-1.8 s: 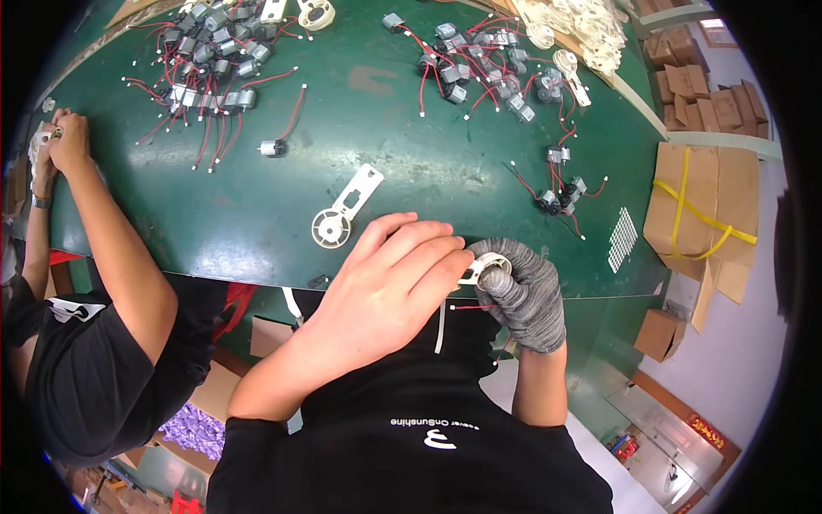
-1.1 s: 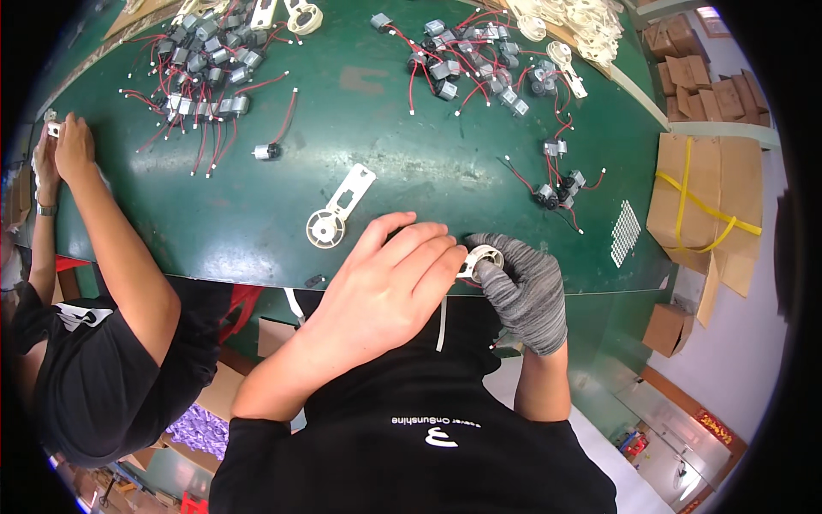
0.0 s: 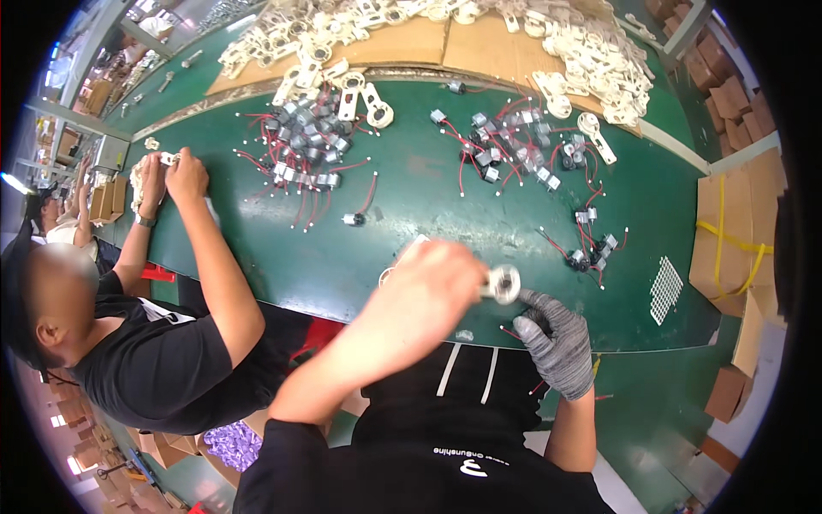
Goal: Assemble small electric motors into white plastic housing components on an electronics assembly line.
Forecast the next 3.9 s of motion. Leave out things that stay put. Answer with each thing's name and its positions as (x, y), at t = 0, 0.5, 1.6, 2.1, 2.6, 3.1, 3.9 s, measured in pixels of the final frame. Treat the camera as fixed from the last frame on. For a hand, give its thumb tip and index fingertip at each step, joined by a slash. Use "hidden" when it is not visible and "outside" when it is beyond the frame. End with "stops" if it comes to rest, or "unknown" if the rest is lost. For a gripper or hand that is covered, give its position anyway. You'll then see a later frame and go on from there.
white plastic housing: (388, 274) (388, 274) (388, 274) (463, 277) (468, 269) (470, 277) (475, 316)
small motor with red wires: hidden (549, 329) (531, 322) (513, 327) (505, 328) (511, 318) (521, 306)
small motor with red wires: hidden hidden (551, 328) (533, 337) (522, 342) (527, 334) hidden
left hand: (466, 300)/(478, 276) (496, 322)/(513, 292) (437, 280)/(417, 241) (460, 312)/(459, 279) (458, 297)/(467, 271) (465, 308)/(473, 275) (478, 341)/(490, 299)
right hand: (516, 322)/(523, 296) (561, 286)/(543, 270) (515, 338)/(524, 310) (494, 343)/(511, 310) (492, 344)/(505, 312) (496, 328)/(516, 304) (504, 320)/(525, 294)

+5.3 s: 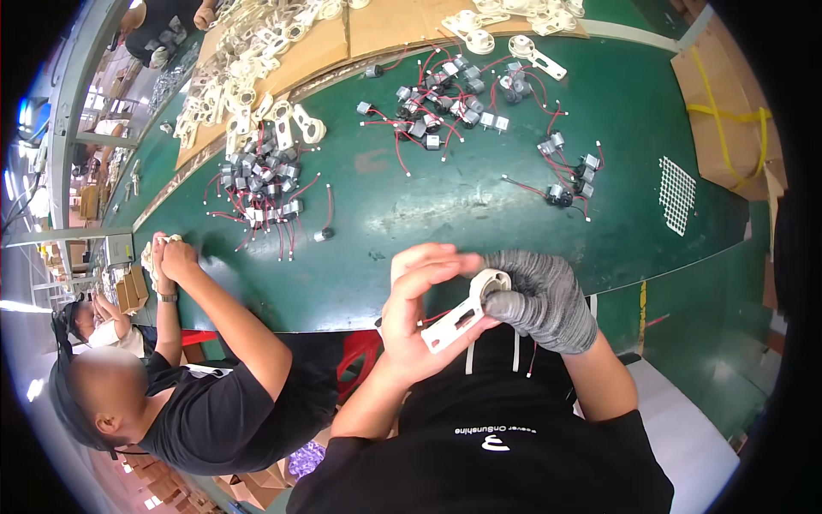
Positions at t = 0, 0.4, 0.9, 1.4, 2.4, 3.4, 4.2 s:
small motor with red wires: hidden hidden hidden (520, 307) (539, 268) (570, 263) (581, 265)
left hand: (497, 319)/(454, 264) (494, 336)/(469, 298) (485, 331)/(461, 294) (481, 327)/(461, 295) (460, 251)/(453, 212) (513, 274)/(515, 257) (447, 54)/(467, 30)
right hand: (482, 300)/(472, 271) (487, 288)/(476, 280) (488, 297)/(483, 271) (485, 306)/(484, 271) (556, 235)/(523, 225) (555, 278)/(561, 249) (570, 277)/(570, 247)

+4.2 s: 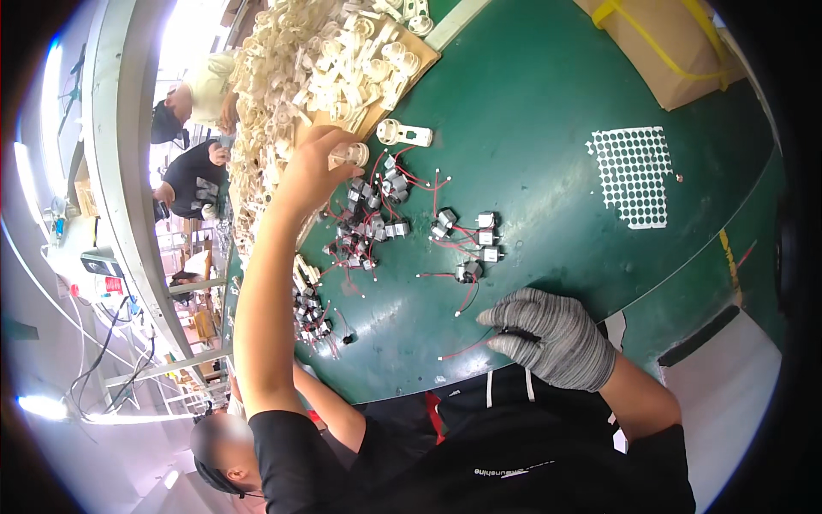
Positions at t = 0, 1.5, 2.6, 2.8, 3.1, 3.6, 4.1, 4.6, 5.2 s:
white plastic housing: hidden hidden (302, 245) (392, 319) (441, 317) (449, 325) stops
white plastic housing: hidden hidden hidden hidden hidden (399, 337) (373, 336) stops
white plastic housing: hidden hidden hidden hidden hidden (390, 342) (349, 338) stops
small motor with red wires: (509, 330) hidden (530, 307) (527, 302) (535, 293) (522, 311) (474, 313) (477, 311) (464, 319)
left hand: (354, 173)/(355, 140) (399, 41)/(378, 37) (305, 266)/(281, 246) (394, 327)/(377, 318) (434, 324)/(425, 310) (459, 339)/(425, 314) (452, 339)/(432, 327) stops
right hand: (494, 346)/(487, 319) (496, 364)/(483, 335) (529, 325)/(514, 296) (529, 314)/(516, 283) (530, 305)/(531, 266) (521, 327)/(514, 298) (482, 326)/(460, 305) (486, 322)/(463, 301) (475, 330)/(453, 312)

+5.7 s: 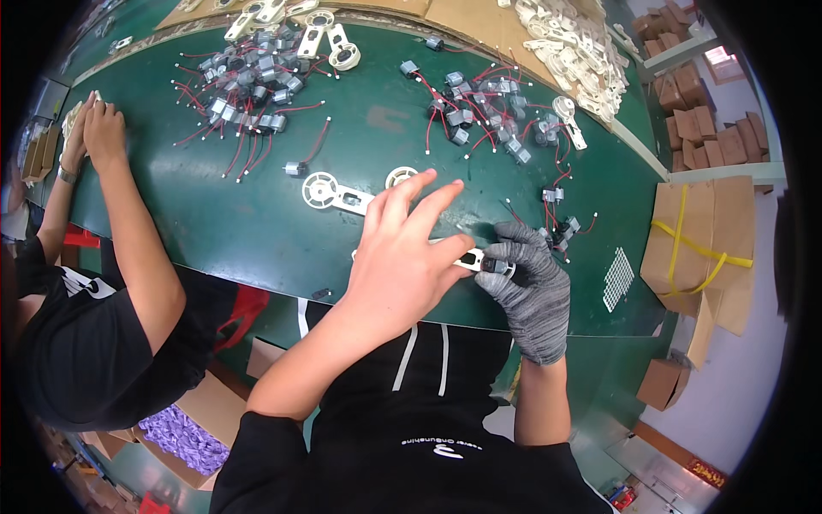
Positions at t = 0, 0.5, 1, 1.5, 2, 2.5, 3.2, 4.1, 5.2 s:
white plastic housing: (475, 261) (476, 254) (474, 258) (477, 258) (509, 265) hidden hidden hidden hidden
white plastic housing: hidden hidden hidden hidden hidden (435, 239) (405, 210) (377, 150) (408, 116)
white plastic housing: hidden hidden hidden hidden hidden (325, 259) hidden hidden (433, 279)
small motor with red wires: (493, 265) (493, 261) (495, 263) (494, 259) (530, 279) hidden hidden hidden hidden
left hand: (453, 274)/(463, 247) (455, 267)/(462, 240) (450, 270)/(463, 244) (454, 267)/(463, 248) (444, 271)/(462, 232) (415, 257)/(414, 232) (393, 213)/(384, 184) (396, 177)/(387, 142) (449, 280)/(452, 253)
right hand: (475, 282)/(488, 250) (499, 270)/(528, 223) (485, 257)/(478, 253) (488, 266)/(491, 239) (521, 275)/(521, 275) (611, 46)/(587, 31) (597, 238)/(607, 219) (558, 232)/(569, 202) (623, 214)/(613, 201)

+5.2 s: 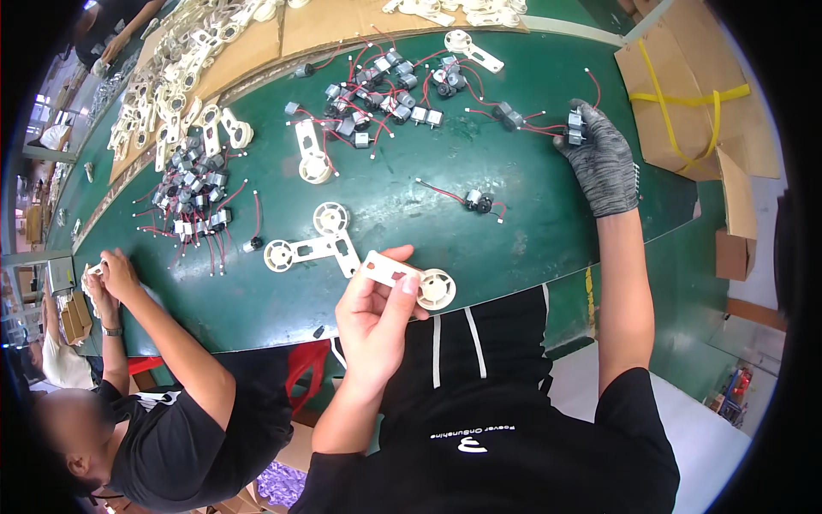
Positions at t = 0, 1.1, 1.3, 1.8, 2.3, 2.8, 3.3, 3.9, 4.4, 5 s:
white plastic housing: (410, 279) (410, 270) (412, 267) (420, 268) (430, 272) (424, 275) (427, 270) (430, 274) (438, 283) (435, 281)
small motor with red wires: (575, 126) (469, 288) (471, 292) (478, 276) (461, 274) (456, 259) (451, 267) (447, 269) (459, 277) (457, 274)
left hand: (408, 279)/(405, 251) (385, 284)/(353, 266) (391, 287)/(358, 270) (409, 295)/(381, 286) (421, 297)/(399, 290) (410, 290)/(391, 287) (409, 288)/(391, 285) (402, 289)/(386, 282) (411, 302)/(392, 291) (409, 296)/(391, 288)
right hand: (584, 108)/(567, 101) (460, 301)/(449, 282) (468, 306)/(454, 281) (465, 286)/(466, 258) (459, 281)/(464, 200) (448, 274)/(458, 243) (451, 288)/(451, 261) (456, 292)/(470, 214) (446, 278)/(435, 275) (455, 284)/(450, 249)

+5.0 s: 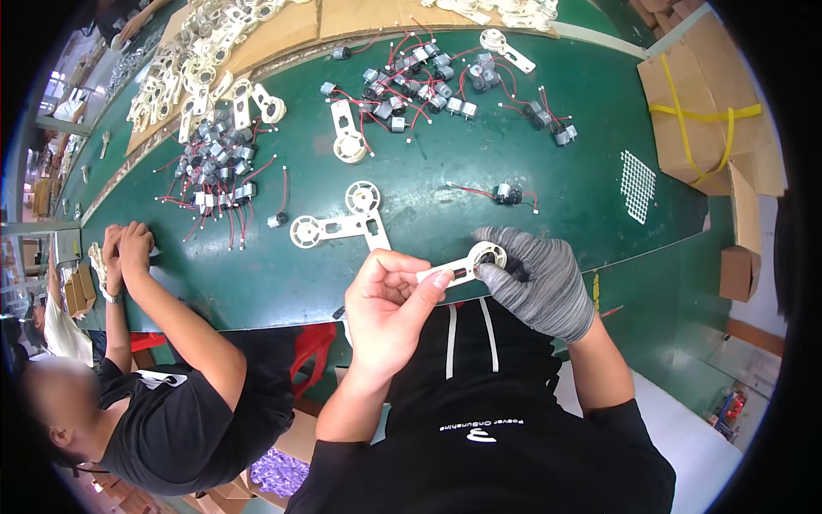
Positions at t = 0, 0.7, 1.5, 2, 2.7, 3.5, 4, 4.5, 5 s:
white plastic housing: (347, 132) (347, 132) (337, 136) (430, 233) (436, 268) (436, 268) (436, 268) (443, 275) (467, 261)
white plastic housing: (462, 267) (467, 248) hidden hidden hidden hidden hidden hidden hidden
small motor with red wires: (503, 194) (503, 194) (503, 194) (502, 181) (518, 233) (548, 245) (527, 270) (549, 224) (567, 241)
small motor with red wires: (514, 195) (514, 195) (514, 195) (518, 179) (520, 152) stops
left hand: (439, 277)/(422, 268) (455, 246)/(439, 243) (354, 155)/(311, 129) (463, 242)/(434, 236) (509, 277)/(498, 234) (473, 325)/(459, 285) (467, 280)/(464, 268) (429, 292)/(459, 262) (448, 281)/(452, 269)
right hand: (484, 270)/(481, 236) (498, 261)/(491, 232) (526, 223)/(535, 198) (502, 192)/(516, 175) (503, 240)/(516, 229) (525, 248)/(531, 230) (500, 282)/(496, 249) (541, 228)/(542, 211) (566, 229)/(555, 207)

